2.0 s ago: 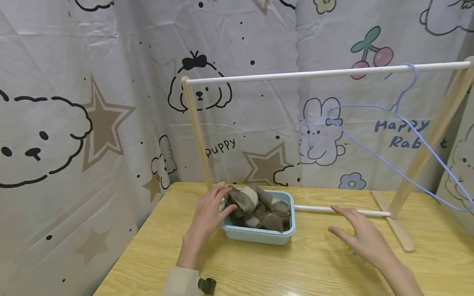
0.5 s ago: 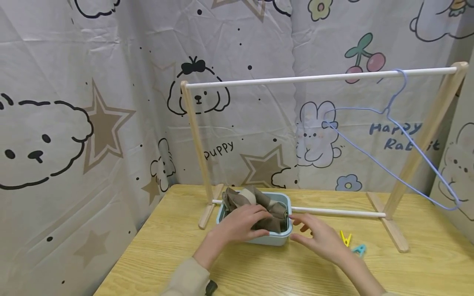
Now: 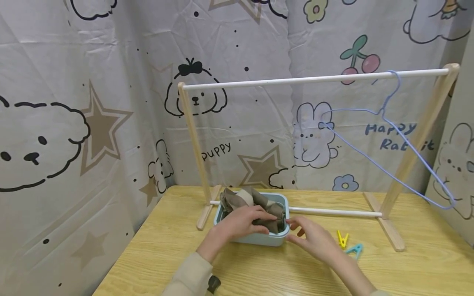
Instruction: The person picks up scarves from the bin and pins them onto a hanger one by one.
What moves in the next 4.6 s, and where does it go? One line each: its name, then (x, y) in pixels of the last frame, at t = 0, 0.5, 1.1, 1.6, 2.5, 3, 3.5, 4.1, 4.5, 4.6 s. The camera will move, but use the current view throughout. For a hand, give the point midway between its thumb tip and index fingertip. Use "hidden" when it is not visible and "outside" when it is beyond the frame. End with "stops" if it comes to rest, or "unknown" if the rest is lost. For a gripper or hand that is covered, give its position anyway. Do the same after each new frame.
brown plaid scarf: (255, 206) (257, 210) (257, 208) (258, 210) (263, 214) (263, 221) (256, 225) (255, 225) (260, 226) (262, 227)
left hand: (272, 224) (265, 210) (267, 219) (256, 212) (269, 215) (242, 196) (241, 240) (229, 222) (235, 206) (236, 202)

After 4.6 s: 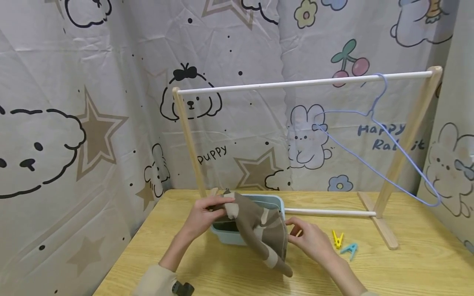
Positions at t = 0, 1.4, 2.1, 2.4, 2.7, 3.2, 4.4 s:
brown plaid scarf: (258, 228) (208, 164) (200, 159) (198, 160) (199, 160) (200, 159) (195, 163)
left hand: (231, 203) (190, 87) (177, 75) (177, 75) (176, 76) (177, 77) (172, 81)
right hand: (282, 228) (276, 228) (305, 205) (323, 196) (355, 182) (401, 165) (425, 167)

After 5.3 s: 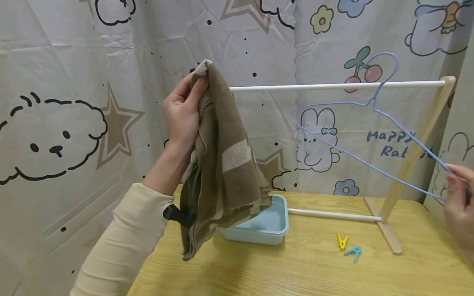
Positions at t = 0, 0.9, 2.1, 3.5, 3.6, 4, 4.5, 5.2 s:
brown plaid scarf: (221, 164) (246, 177) (267, 219) (254, 245) (254, 244) (264, 248) (284, 249) (292, 254)
blue wire hanger: (372, 104) (303, 113) (272, 128) (273, 159) (273, 158) (271, 158) (253, 163) (259, 157)
left hand: (206, 79) (234, 91) (278, 136) (265, 185) (269, 194) (275, 216) (298, 201) (303, 224)
right hand: (442, 169) (379, 176) (357, 190) (355, 205) (355, 203) (354, 203) (344, 207) (344, 202)

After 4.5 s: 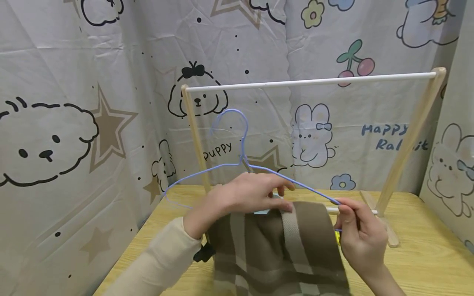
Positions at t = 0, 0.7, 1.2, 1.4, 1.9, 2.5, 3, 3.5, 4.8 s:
brown plaid scarf: (278, 247) (285, 251) (300, 239) (301, 236) (293, 231) (289, 241) (285, 243) (285, 243) (297, 231)
blue wire hanger: (244, 162) (251, 155) (277, 143) (279, 140) (291, 136) (271, 147) (265, 148) (265, 147) (292, 140)
left hand: (291, 199) (296, 221) (267, 199) (260, 197) (250, 188) (290, 210) (304, 212) (312, 211) (250, 175)
right hand: (335, 203) (336, 198) (357, 186) (359, 183) (372, 185) (362, 188) (352, 188) (355, 185) (386, 182)

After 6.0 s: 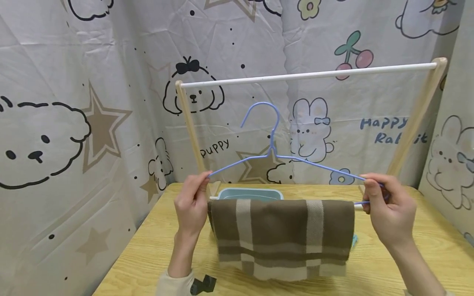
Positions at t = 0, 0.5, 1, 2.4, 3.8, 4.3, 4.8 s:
brown plaid scarf: (281, 238) (274, 228) (269, 221) (270, 225) (271, 226) (273, 221) (278, 226)
blue wire hanger: (272, 154) (257, 145) (255, 142) (262, 145) (266, 146) (269, 144) (276, 146)
yellow clothespin: hidden (340, 232) (340, 232) (339, 233) (349, 210) (350, 197) (322, 184)
left hand: (211, 175) (202, 174) (199, 173) (204, 173) (207, 174) (210, 175) (214, 176)
right hand: (360, 179) (356, 174) (339, 194) (333, 225) (343, 205) (345, 197) (319, 183)

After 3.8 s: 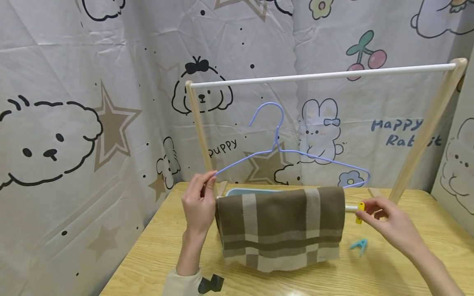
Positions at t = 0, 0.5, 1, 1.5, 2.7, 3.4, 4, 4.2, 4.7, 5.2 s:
brown plaid scarf: (281, 228) (284, 223) (289, 228) (291, 229) (295, 232) (297, 231) (295, 231) (293, 229) (292, 228) (287, 222)
blue wire hanger: (276, 147) (280, 145) (288, 148) (292, 149) (296, 151) (298, 151) (296, 150) (293, 150) (289, 147) (285, 145)
yellow clothespin: (360, 213) (363, 200) (335, 187) (299, 184) (245, 195) (238, 201) (237, 200) (236, 200) (233, 199) (232, 197)
left hand: (217, 175) (220, 175) (225, 176) (227, 177) (230, 178) (229, 179) (230, 178) (230, 177) stops
right hand: (353, 208) (357, 200) (332, 186) (297, 182) (244, 195) (236, 195) (251, 195) (270, 203) (316, 216) (347, 217)

